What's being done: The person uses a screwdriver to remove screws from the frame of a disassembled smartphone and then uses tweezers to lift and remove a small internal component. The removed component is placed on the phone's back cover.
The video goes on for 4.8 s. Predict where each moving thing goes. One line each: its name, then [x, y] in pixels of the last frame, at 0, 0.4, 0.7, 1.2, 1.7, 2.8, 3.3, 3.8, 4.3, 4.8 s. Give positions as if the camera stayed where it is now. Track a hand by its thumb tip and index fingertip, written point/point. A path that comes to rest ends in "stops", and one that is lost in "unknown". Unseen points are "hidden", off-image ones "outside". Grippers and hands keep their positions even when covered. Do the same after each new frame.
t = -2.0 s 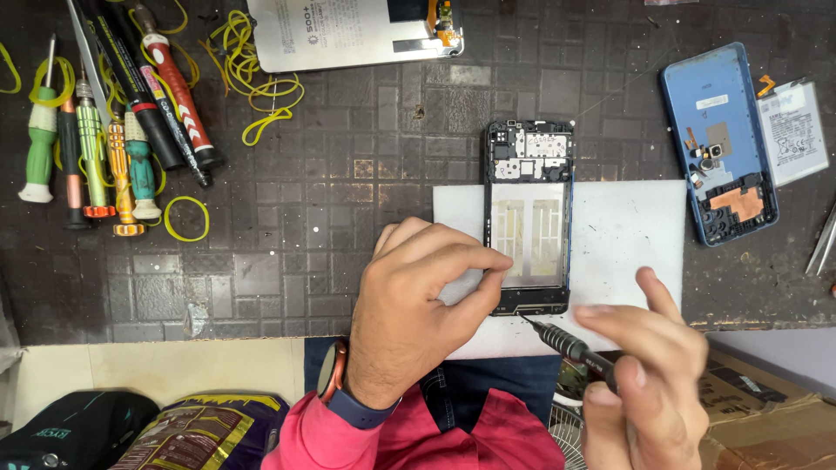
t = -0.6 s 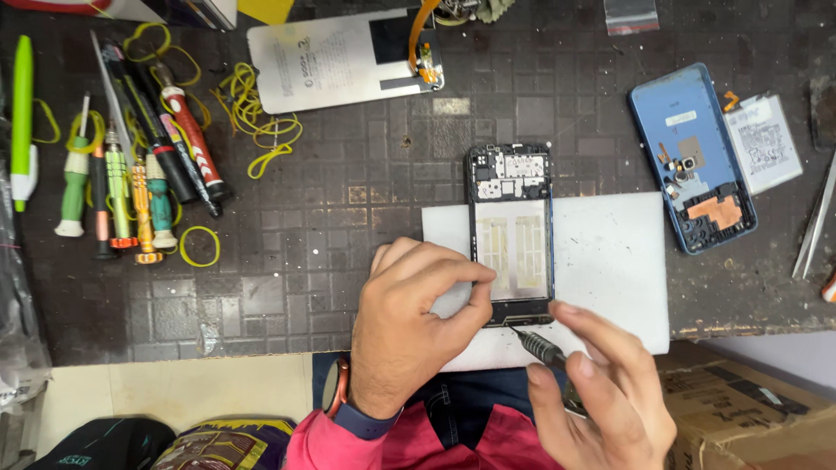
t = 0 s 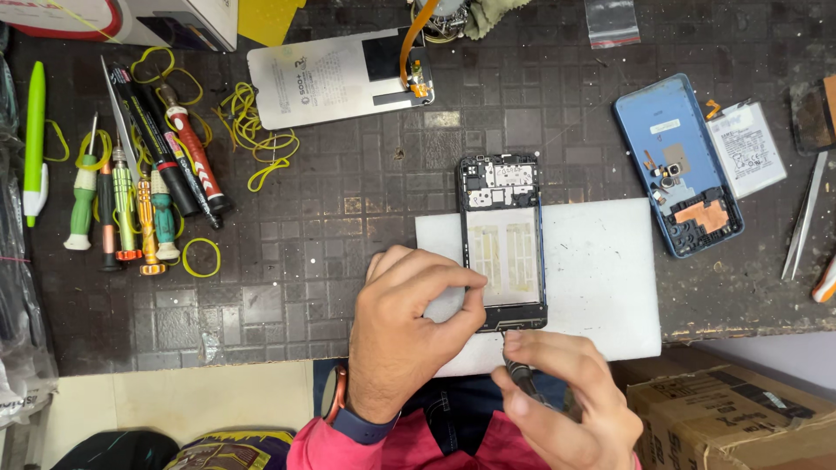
dark grey precision screwdriver: [522, 375] [538, 362] [538, 363] [544, 358] [541, 370] [534, 382] [537, 370] [531, 374] [524, 369] [517, 364]
left hand: [473, 293]/[473, 280] [474, 292]/[473, 279] [474, 291]/[472, 279] [473, 290]/[471, 277] [471, 287]/[469, 274] [480, 291]/[476, 276] [478, 291]/[476, 276] [479, 288]/[474, 274] [477, 284]/[473, 273] [489, 282]/[483, 273]
right hand: [497, 371]/[512, 377] [525, 362]/[561, 352] [523, 366]/[563, 361] [516, 353]/[574, 344] [496, 366]/[535, 386] [518, 375]/[547, 387] [522, 369]/[562, 366] [523, 374]/[538, 364] [503, 398]/[506, 352] [502, 361]/[537, 359]

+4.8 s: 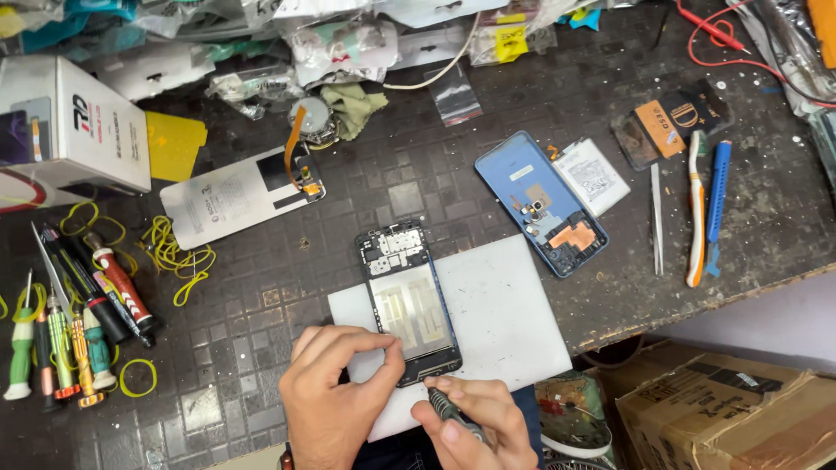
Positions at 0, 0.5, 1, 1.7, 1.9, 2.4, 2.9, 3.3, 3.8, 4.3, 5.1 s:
dark grey precision screwdriver: [453, 414] [731, 228] [662, 193] [649, 183] stops
metal tweezers: [657, 219] [657, 219] [657, 219] [657, 219] [657, 219] [657, 219] [670, 244] [689, 297] [541, 382] [581, 332] [607, 351]
black smartphone frame: [409, 302] [405, 303] [408, 297] [440, 320] [436, 313] [429, 319] [425, 320] [420, 328] [419, 329] [421, 344] [417, 341]
white foam pad: [447, 334] [447, 334] [447, 334] [447, 334] [447, 334] [447, 334] [447, 334] [447, 334] [447, 334] [401, 343] [398, 321]
left hand: [394, 346]/[383, 340] [382, 323]/[364, 323] [382, 313]/[364, 324] [434, 317]/[409, 274] [467, 364]/[408, 277] [445, 350]/[414, 283] [438, 360]/[416, 287] [436, 370]/[413, 293] [436, 379]/[411, 297] [434, 387]/[417, 306] [439, 389]/[414, 303]
right hand: [423, 417]/[445, 407] [702, 234]/[775, 229] [663, 204]/[683, 193] [658, 249]/[682, 218] [688, 279]/[694, 262] [668, 269]/[672, 263] [679, 281]/[684, 263] [680, 336]/[666, 338] [531, 416]/[552, 368] [531, 372]/[557, 327] [578, 354]/[565, 362]

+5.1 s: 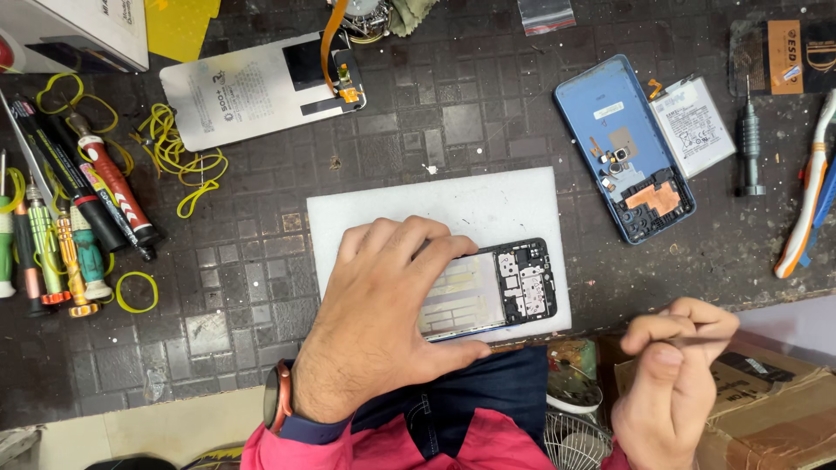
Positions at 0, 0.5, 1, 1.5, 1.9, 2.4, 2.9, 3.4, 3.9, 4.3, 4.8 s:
metal tweezers: [686, 341] [657, 337] [617, 338] stops
right hand: [650, 338]/[623, 341] [585, 321]/[568, 304] [560, 325]/[572, 317] [559, 322]/[572, 316] [558, 324]/[570, 318] [558, 323]/[572, 316] [560, 321]/[573, 316] [560, 320]/[572, 315] stops

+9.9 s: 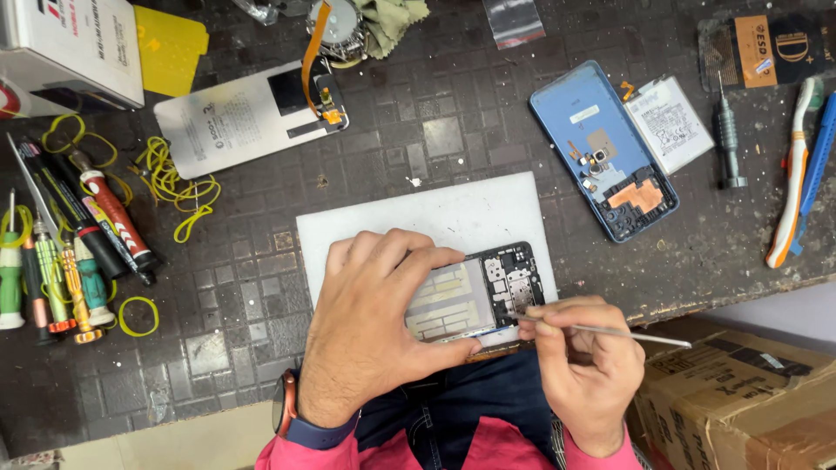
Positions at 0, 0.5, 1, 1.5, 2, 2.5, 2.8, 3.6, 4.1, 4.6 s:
metal tweezers: [601, 330] [604, 334] [604, 335] [602, 337] [605, 341] [605, 345] [608, 352] [599, 365] [598, 370] [595, 370]
right hand: [543, 319]/[554, 312] [546, 318]/[558, 314] [546, 317]/[559, 311] [544, 318]/[559, 313] [545, 320]/[558, 315] [546, 318]/[560, 314] [549, 326]/[567, 324] [543, 326]/[564, 328] stops

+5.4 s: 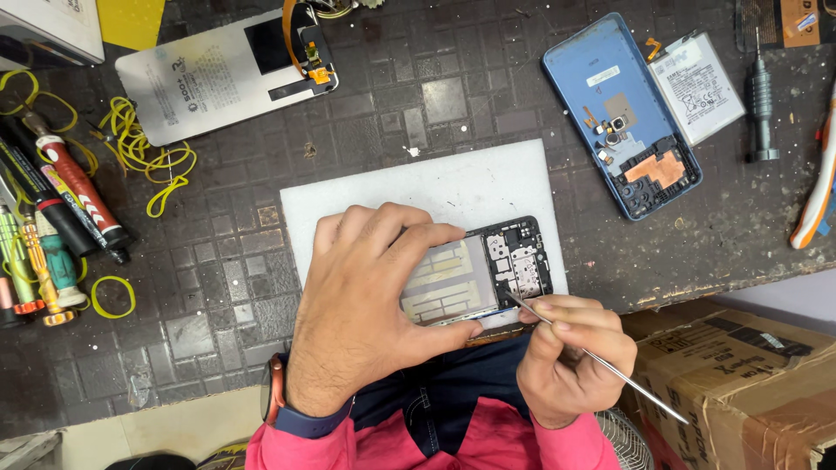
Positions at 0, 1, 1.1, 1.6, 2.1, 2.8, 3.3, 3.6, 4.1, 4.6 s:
metal tweezers: [598, 359] [613, 300] [613, 298] [607, 316] [587, 378] [586, 383] [583, 368] [611, 364] [660, 361] [572, 341]
left hand: [469, 332]/[450, 233] [467, 336]/[448, 241] [466, 336]/[448, 240] [467, 337]/[447, 238] [467, 335]/[448, 237] [471, 337]/[449, 238] [470, 334]/[451, 238] [471, 339]/[451, 239] [473, 360]/[440, 283] [463, 359]/[446, 334]
right hand: [540, 317]/[567, 320] [545, 299]/[557, 287] [544, 299]/[555, 287] [531, 302]/[546, 292] [526, 312]/[540, 314] [531, 322]/[554, 331] [530, 315]/[556, 324] [557, 326]/[589, 330] [610, 354]/[631, 344] [513, 336]/[531, 326]

